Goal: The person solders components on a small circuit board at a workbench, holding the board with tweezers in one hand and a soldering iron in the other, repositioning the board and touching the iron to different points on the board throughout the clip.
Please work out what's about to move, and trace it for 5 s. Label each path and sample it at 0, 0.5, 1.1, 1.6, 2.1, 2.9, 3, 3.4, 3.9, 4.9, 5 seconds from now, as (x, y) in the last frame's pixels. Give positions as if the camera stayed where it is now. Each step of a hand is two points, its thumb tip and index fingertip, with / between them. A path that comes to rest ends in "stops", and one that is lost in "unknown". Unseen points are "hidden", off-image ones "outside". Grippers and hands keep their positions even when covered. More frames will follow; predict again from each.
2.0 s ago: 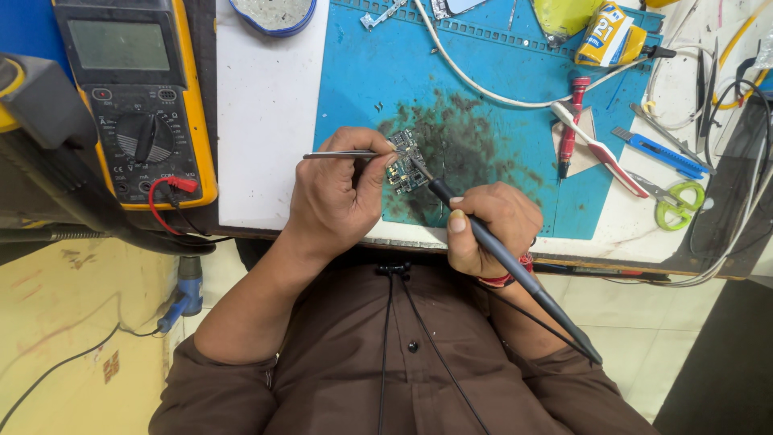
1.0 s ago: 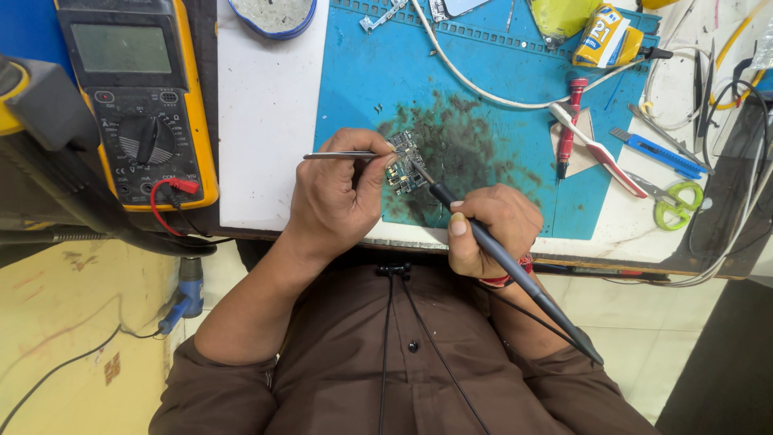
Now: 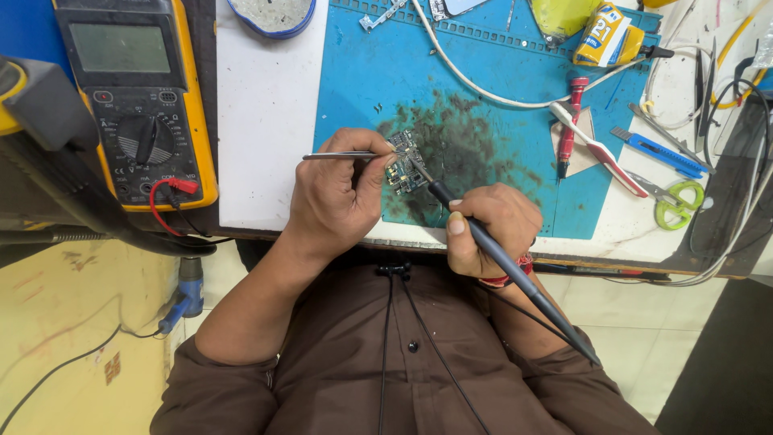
grey soldering iron: (488, 243) (488, 243) (497, 237) (439, 169) (438, 164) (491, 230) (486, 236) stops
metal tweezers: (351, 155) (352, 155) (348, 153) (316, 148) (288, 154) (341, 141) stops
left hand: (390, 153)/(380, 149) (391, 152)/(381, 148) (387, 152)/(378, 145) (362, 142)/(351, 133) (331, 146)/(313, 139) (384, 143)/(375, 139) stops
right hand: (454, 212)/(462, 206) (454, 212)/(464, 207) (464, 203)/(473, 188) (413, 179)/(423, 145) (392, 181)/(421, 136) (459, 199)/(466, 191) (452, 203)/(459, 198) (448, 203)/(461, 203) stops

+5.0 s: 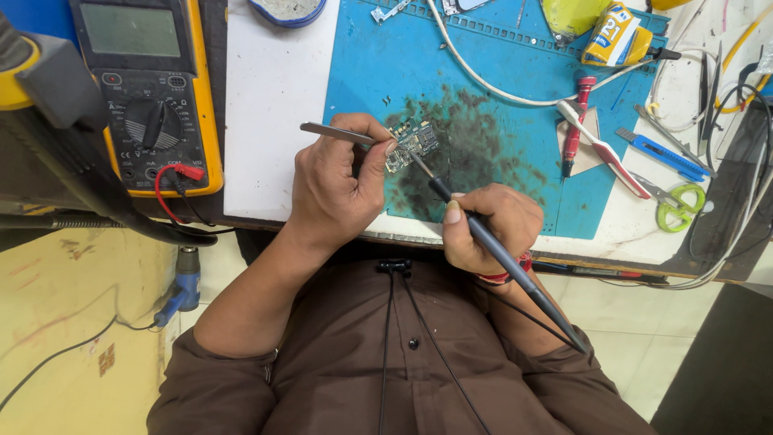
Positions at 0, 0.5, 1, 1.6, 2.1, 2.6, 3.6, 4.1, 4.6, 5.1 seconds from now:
grey soldering iron: (484, 236) (483, 235) (492, 238) (478, 245) (478, 245) (477, 244) (473, 242) stops

